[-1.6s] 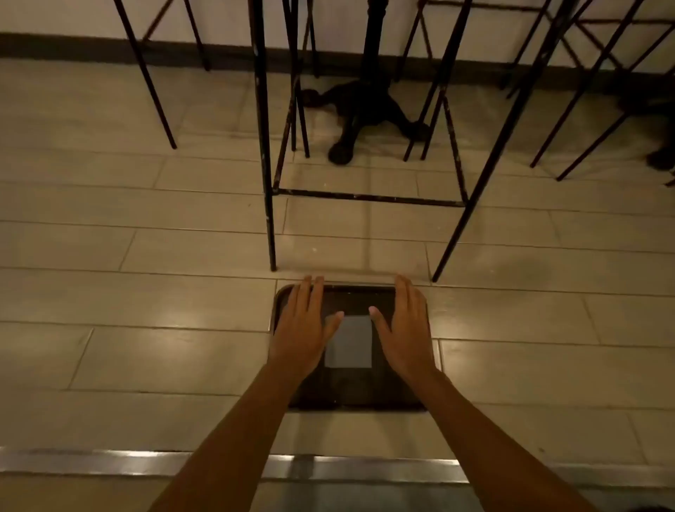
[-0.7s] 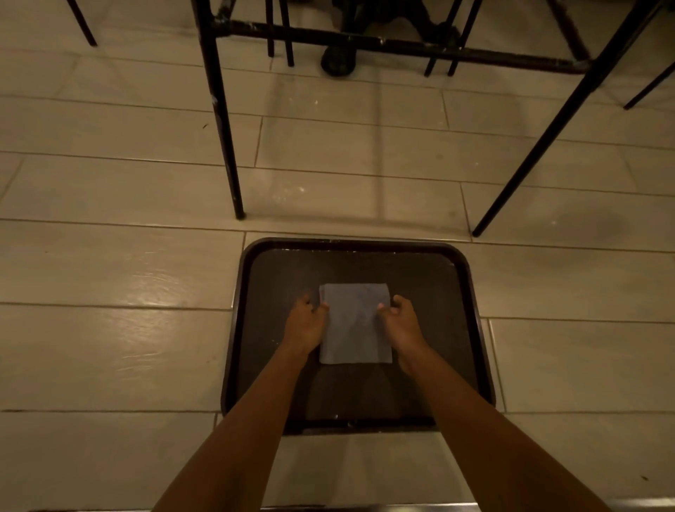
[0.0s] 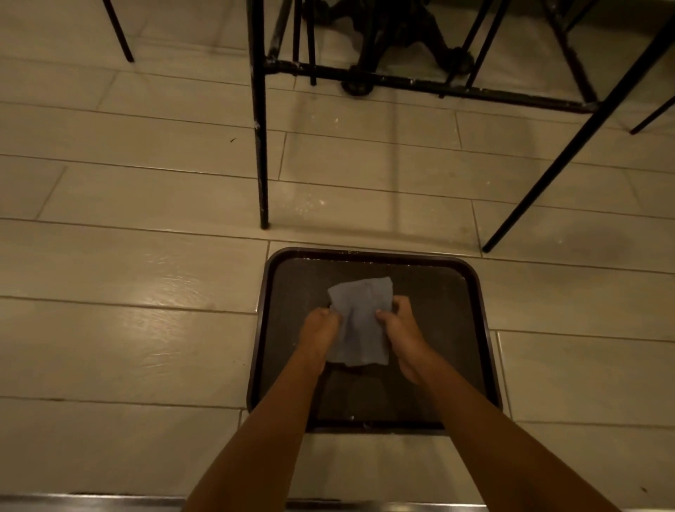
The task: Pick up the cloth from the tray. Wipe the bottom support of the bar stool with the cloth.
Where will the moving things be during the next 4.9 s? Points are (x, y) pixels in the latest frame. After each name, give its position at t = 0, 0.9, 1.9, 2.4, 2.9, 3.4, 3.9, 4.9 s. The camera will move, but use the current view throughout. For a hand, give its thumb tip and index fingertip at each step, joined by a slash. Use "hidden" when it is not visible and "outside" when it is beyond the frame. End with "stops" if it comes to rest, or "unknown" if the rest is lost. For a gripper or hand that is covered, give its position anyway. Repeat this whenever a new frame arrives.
gray cloth: (360, 321) outside outside outside outside outside outside outside
left hand: (339, 314)/(344, 319) (57, 68)/(108, 113) outside outside outside outside outside outside
right hand: (379, 306)/(380, 296) (114, 84)/(109, 52) outside outside (277, 29)/outside (278, 52)/(290, 10) (279, 48)/(293, 8) (293, 12)/outside

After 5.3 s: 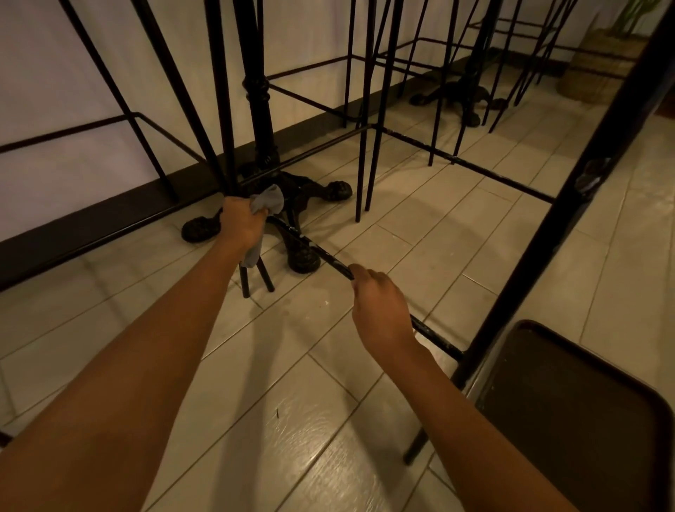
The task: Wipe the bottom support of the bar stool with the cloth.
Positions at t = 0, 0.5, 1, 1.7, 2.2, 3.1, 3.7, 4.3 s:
gray cloth: (266, 205) (274, 208) (279, 239) (282, 245) (303, 246) (315, 246) (334, 263) (339, 262)
left hand: (263, 205)/(262, 208) (267, 203)/(268, 203) (273, 218)/(275, 207) (276, 218)/(290, 210) (297, 225)/(303, 218) (305, 231)/(311, 232) (326, 248)/(340, 239) (345, 247)/(344, 252)
right hand: (364, 285)/(352, 262) (362, 308)/(354, 282) (363, 300)/(353, 279) (362, 301)/(353, 281) (363, 285)/(353, 267) (362, 281)/(353, 266) (360, 283)/(367, 238) (358, 286)/(367, 238)

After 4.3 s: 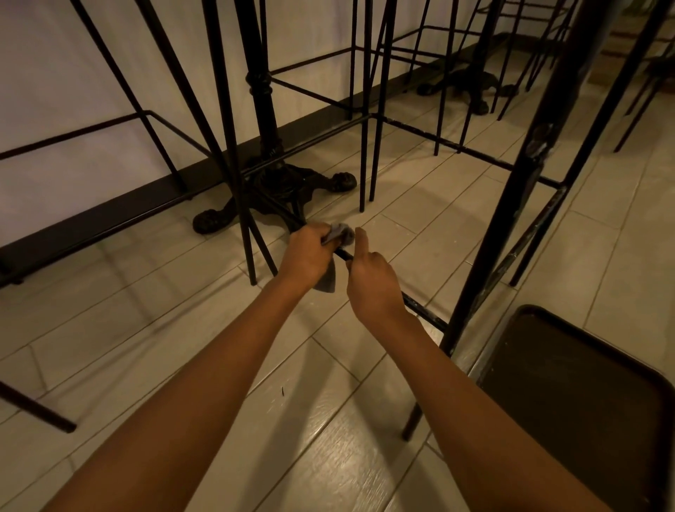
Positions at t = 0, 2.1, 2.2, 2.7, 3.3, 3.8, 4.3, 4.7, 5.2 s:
gray cloth: (334, 245) (378, 270) (383, 273) (362, 299) (369, 275) (378, 281) (381, 282) hidden hidden
left hand: (340, 230)/(340, 235) (380, 255)/(379, 262) (391, 265)/(388, 271) (369, 252)/(380, 248) (360, 253)/(357, 263) (357, 254)/(353, 259) (363, 262)/(355, 259) (373, 272)/(374, 266) (371, 279)/(375, 269)
right hand: (352, 266)/(361, 221) (394, 314)/(414, 254) (395, 314)/(415, 253) (353, 310)/(386, 251) (379, 300)/(380, 262) (391, 307)/(391, 272) (393, 313)/(394, 279) (397, 316)/(403, 285) (400, 310)/(411, 277)

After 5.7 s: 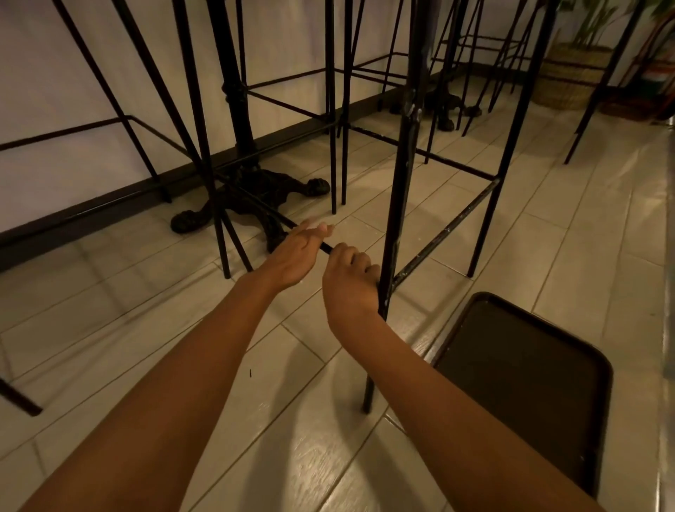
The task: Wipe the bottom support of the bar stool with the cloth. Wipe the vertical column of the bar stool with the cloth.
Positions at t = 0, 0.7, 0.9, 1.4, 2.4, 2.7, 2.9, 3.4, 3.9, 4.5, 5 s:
gray cloth: hidden hidden hidden hidden (434, 311) (438, 190) (408, 142) outside outside outside (389, 6)
left hand: (324, 224)/(336, 229) (325, 229)/(334, 230) (330, 237)/(330, 228) (329, 242)/(328, 227) (383, 189)/(420, 221) (394, 214)/(414, 218) unknown
right hand: (344, 279)/(351, 242) (340, 284)/(347, 243) (344, 291)/(352, 246) (349, 275)/(354, 237) (421, 267)/(404, 252) (475, 141)/(470, 116) (452, 99)/(454, 61) outside outside outside outside

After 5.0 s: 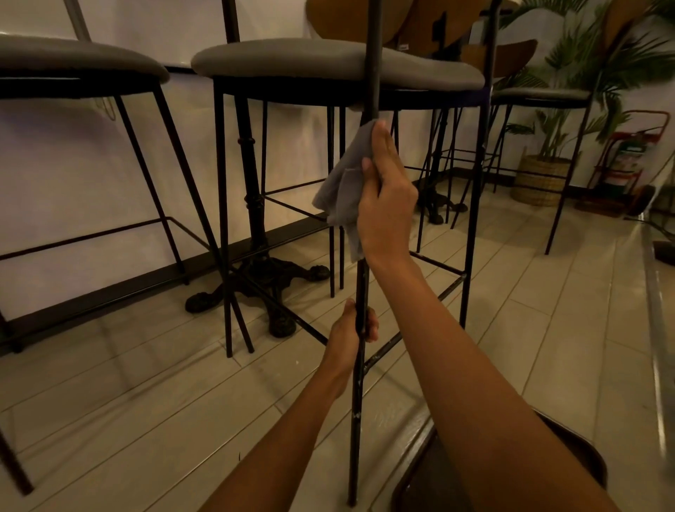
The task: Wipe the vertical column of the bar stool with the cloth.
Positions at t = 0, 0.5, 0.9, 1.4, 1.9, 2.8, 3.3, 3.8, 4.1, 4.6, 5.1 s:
gray cloth: (345, 190) (348, 230) (346, 226) (346, 256) (347, 269) (344, 314) (345, 332) (345, 337) (342, 332) (346, 352) (343, 376)
left hand: (353, 299)/(377, 323) (355, 296)/(378, 304) (355, 295)/(370, 301) (354, 312)/(368, 323) (355, 315)/(379, 329) (352, 352)/(350, 364) (347, 356)/(355, 369) (345, 359)/(347, 352) (342, 359)/(346, 373) (336, 368)/(335, 330) (347, 373)/(342, 355)
right hand: (370, 165)/(384, 129) (370, 213)/(380, 176) (369, 207)/(383, 169) (370, 238)/(379, 200) (369, 250)/(379, 213) (363, 294)/(375, 262) (362, 314)/(375, 283) (363, 331)/(371, 302) (360, 321)/(374, 292) (359, 338)/(377, 306) (357, 365)/(368, 345)

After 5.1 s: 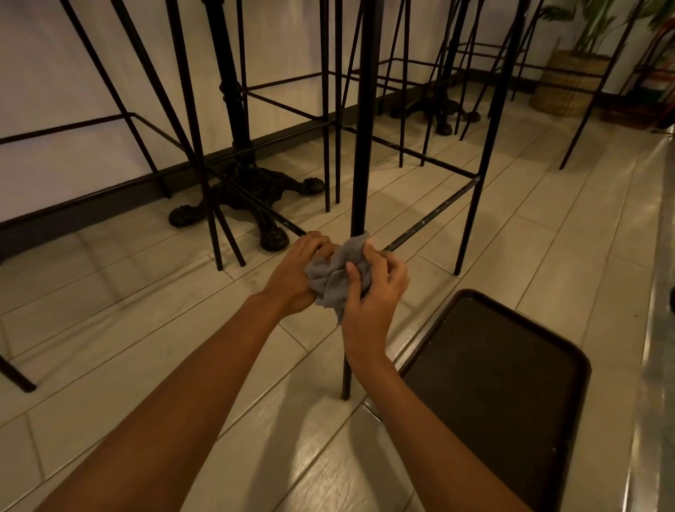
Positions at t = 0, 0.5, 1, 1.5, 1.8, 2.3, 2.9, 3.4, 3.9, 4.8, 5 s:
gray cloth: (336, 277) (336, 293) (340, 306) (337, 313) (336, 326) (334, 334) (335, 344) (335, 349) (335, 365) (331, 384) (332, 390)
left hand: (342, 275)/(337, 258) (337, 260)/(336, 259) (337, 255)/(337, 257) (336, 254)/(337, 258) (336, 255)/(339, 261) (336, 254)/(341, 262) (340, 254)/(341, 263) (344, 263)/(345, 255) (348, 270)/(349, 255) stops
right hand: (353, 265)/(366, 243) (353, 280)/(360, 265) (358, 292)/(357, 285) (352, 303)/(359, 288) (354, 312)/(365, 294) (351, 321)/(366, 300) (353, 333)/(362, 314) (350, 338)/(363, 319) (348, 356)/(360, 336) (348, 371)/(355, 351) (346, 376)/(353, 357)

